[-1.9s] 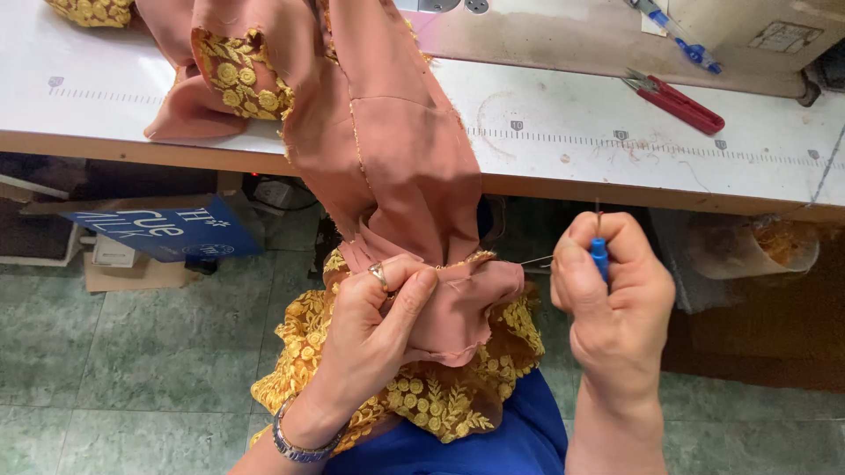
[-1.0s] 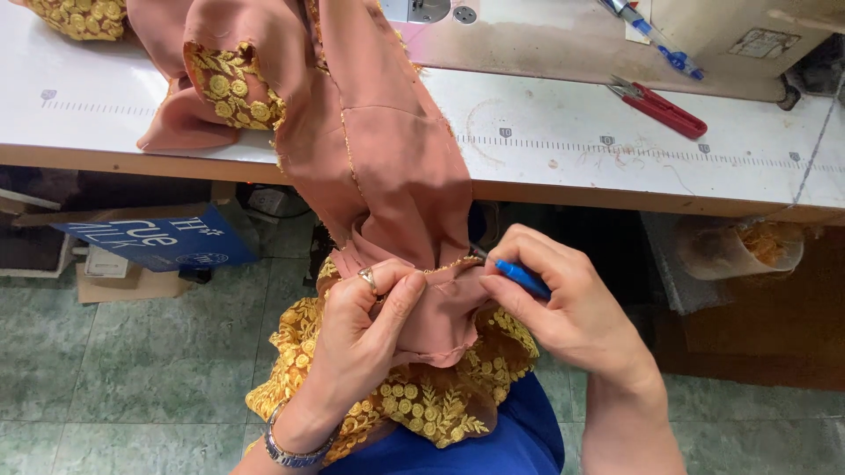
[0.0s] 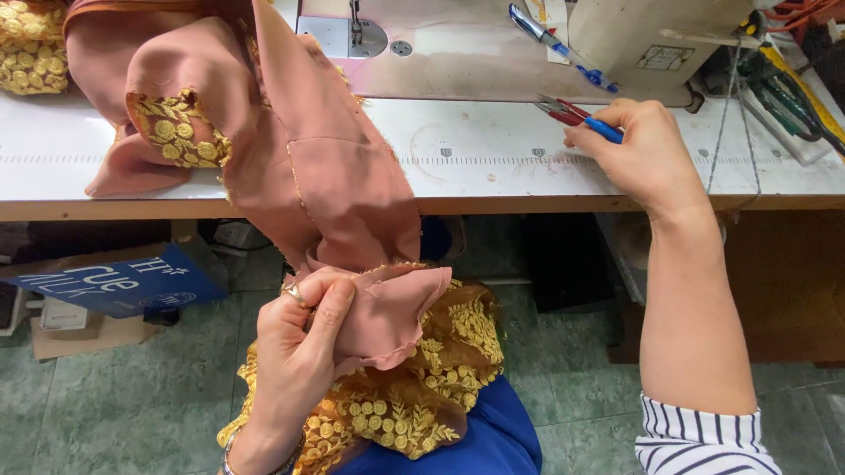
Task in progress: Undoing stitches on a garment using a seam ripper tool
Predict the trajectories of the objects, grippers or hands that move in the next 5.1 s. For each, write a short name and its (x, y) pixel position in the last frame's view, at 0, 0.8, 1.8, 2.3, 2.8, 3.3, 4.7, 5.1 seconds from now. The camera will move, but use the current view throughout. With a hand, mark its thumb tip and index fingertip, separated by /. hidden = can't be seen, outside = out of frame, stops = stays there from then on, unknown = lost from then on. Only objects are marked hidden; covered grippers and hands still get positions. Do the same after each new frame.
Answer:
blue seam ripper: (601, 128) (607, 121) (423, 296) (423, 301) (434, 291) (424, 287) (429, 334) (438, 339)
left hand: (346, 282)/(364, 306) (357, 287)/(375, 306) (368, 295)/(379, 318) (363, 292)/(375, 318) (370, 293)/(380, 322) (389, 305)/(383, 299) (363, 297)/(379, 298) (365, 296)/(378, 302)
right hand: (566, 130)/(570, 138) (572, 115)/(568, 141) (397, 292)/(412, 300) (387, 308)/(399, 297) (406, 286)/(415, 298) (420, 295)/(400, 283) (393, 318)/(384, 292) (401, 313)/(390, 292)

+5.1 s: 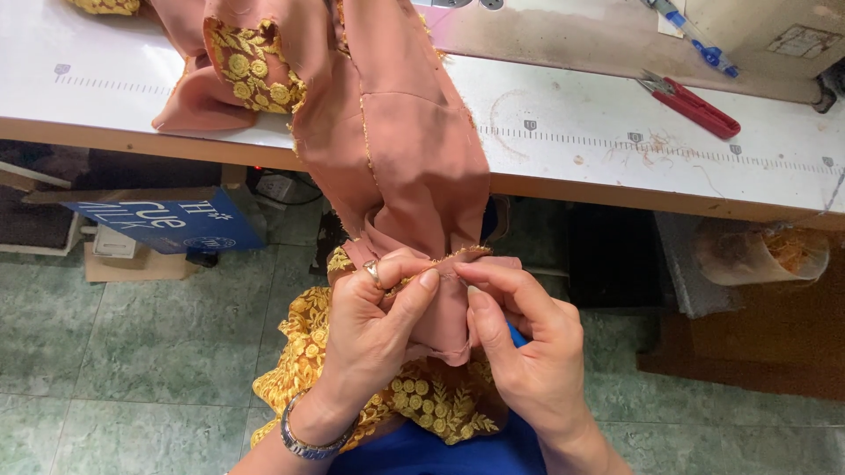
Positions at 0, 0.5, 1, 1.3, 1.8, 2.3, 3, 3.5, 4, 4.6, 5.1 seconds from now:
blue seam ripper: (512, 332) (506, 304) (503, 297) (511, 298) (536, 285) (552, 267) (489, 285) (538, 273) (525, 276) (648, 191) (526, 266)
left hand: (433, 274)/(444, 281) (438, 275)/(447, 280) (443, 280)/(452, 282) (441, 277)/(451, 285) (437, 274)/(448, 283) (433, 275)/(442, 290) (440, 277)/(453, 291) (438, 272)/(443, 298) (449, 278)/(451, 305) (434, 273)/(443, 295) (440, 279)/(451, 297)
right hand: (473, 298)/(462, 273) (469, 287)/(472, 286) (466, 290)/(471, 282) (480, 296)/(479, 285) (496, 278)/(500, 275) (520, 255)/(527, 257) (458, 287)/(467, 279) (502, 271)/(517, 273) (491, 273)/(501, 282) (603, 184)/(613, 193) (485, 274)/(454, 236)

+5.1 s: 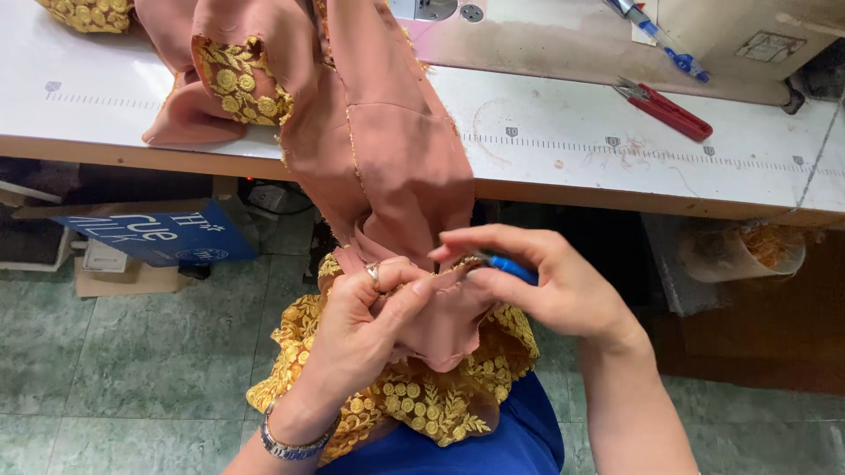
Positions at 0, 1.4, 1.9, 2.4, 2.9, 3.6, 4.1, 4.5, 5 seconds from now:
blue seam ripper: (510, 268) (500, 332) stops
left hand: (427, 282)/(438, 300) (433, 290)/(411, 309) (434, 290)/(414, 314) (433, 289)/(415, 309) (428, 288)/(406, 313) stops
right hand: (470, 276)/(439, 240) (456, 310)/(441, 280) (454, 315)/(439, 290) (452, 312)/(439, 290) (446, 309)/(434, 287) (451, 311)/(435, 287) (446, 307)/(436, 288) (455, 304)/(433, 289) (449, 308)/(433, 291)

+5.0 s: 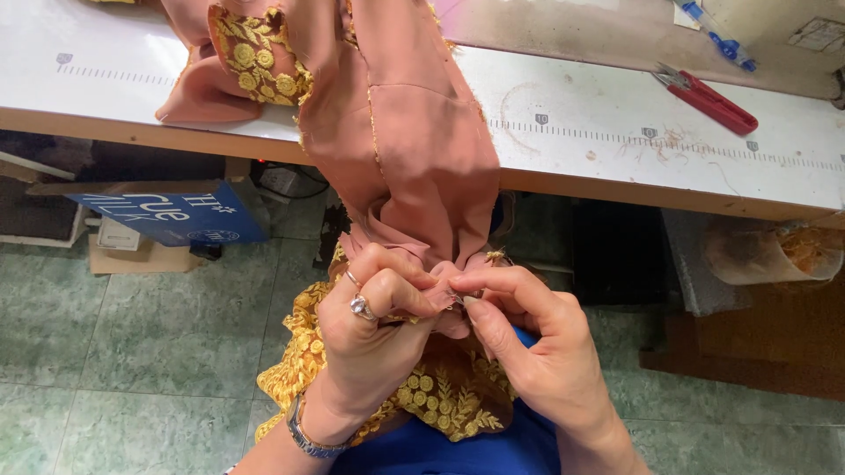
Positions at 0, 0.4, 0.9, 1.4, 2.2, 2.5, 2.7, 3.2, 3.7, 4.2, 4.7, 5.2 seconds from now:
blue seam ripper: (522, 335) (519, 334) (520, 333) (524, 332) (525, 304) (518, 296) (515, 298) (537, 300) (547, 283) (500, 301) (522, 300) (542, 324)
left hand: (451, 289)/(426, 314) (451, 291)/(428, 313) (451, 288)/(431, 310) (452, 290)/(426, 315) (461, 294)/(434, 323) (459, 292)/(437, 320) (457, 295)/(440, 317) (451, 291)/(431, 315) (445, 289)/(433, 315) (451, 288)/(443, 312) (452, 289)/(442, 315) (457, 285)/(427, 314)
right hand: (471, 307)/(454, 287) (471, 307)/(451, 287) (470, 304)/(450, 287) (472, 300)/(452, 287) (477, 295)/(478, 278) (478, 294)/(488, 306) (472, 293)/(479, 304) (487, 299)/(490, 299) (513, 279)/(506, 277) (469, 300)/(470, 291) (477, 298)/(479, 288) (491, 301)/(469, 278)

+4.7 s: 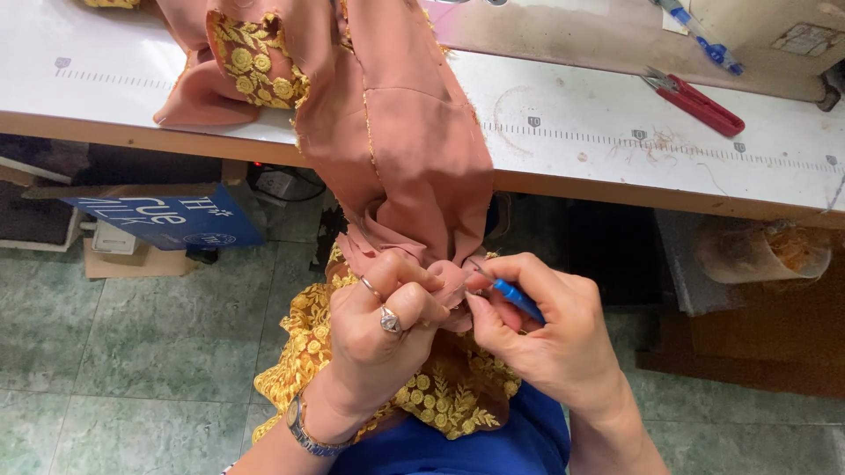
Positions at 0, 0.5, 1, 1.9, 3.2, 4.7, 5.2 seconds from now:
blue seam ripper: (515, 297) (535, 320) (516, 326) (511, 306) (568, 252) (761, 129) (729, 189)
right hand: (471, 296)/(474, 286) (485, 298)/(463, 276) (468, 310)/(448, 274) (460, 301)/(466, 291) (527, 248)/(536, 259) (726, 121)/(705, 144) (685, 166)/(664, 177)

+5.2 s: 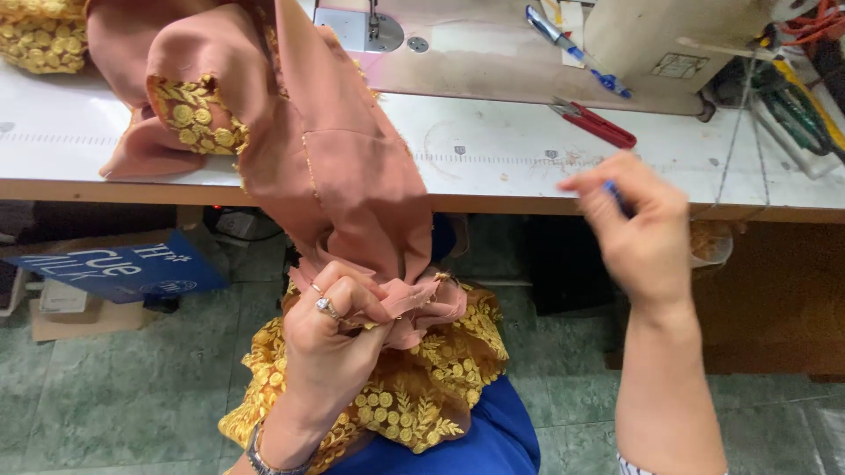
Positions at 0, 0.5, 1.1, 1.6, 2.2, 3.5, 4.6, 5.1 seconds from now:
blue seam ripper: (614, 195) (464, 295) (486, 313) (458, 340) (449, 338) (468, 322) (445, 295) (473, 282)
left hand: (394, 306)/(379, 320) (390, 294)/(372, 310) (384, 302)/(377, 303) (388, 305)/(373, 322) (377, 304)/(371, 324) (378, 306)/(372, 323) (386, 312)/(380, 332) (375, 310)/(374, 332)
right hand: (578, 179)/(565, 189) (433, 287)/(420, 285) (449, 291)/(446, 288) (414, 321)/(400, 286) (409, 322)/(390, 291) (430, 296)/(421, 280) (421, 291)/(426, 296) (446, 276)/(457, 280)

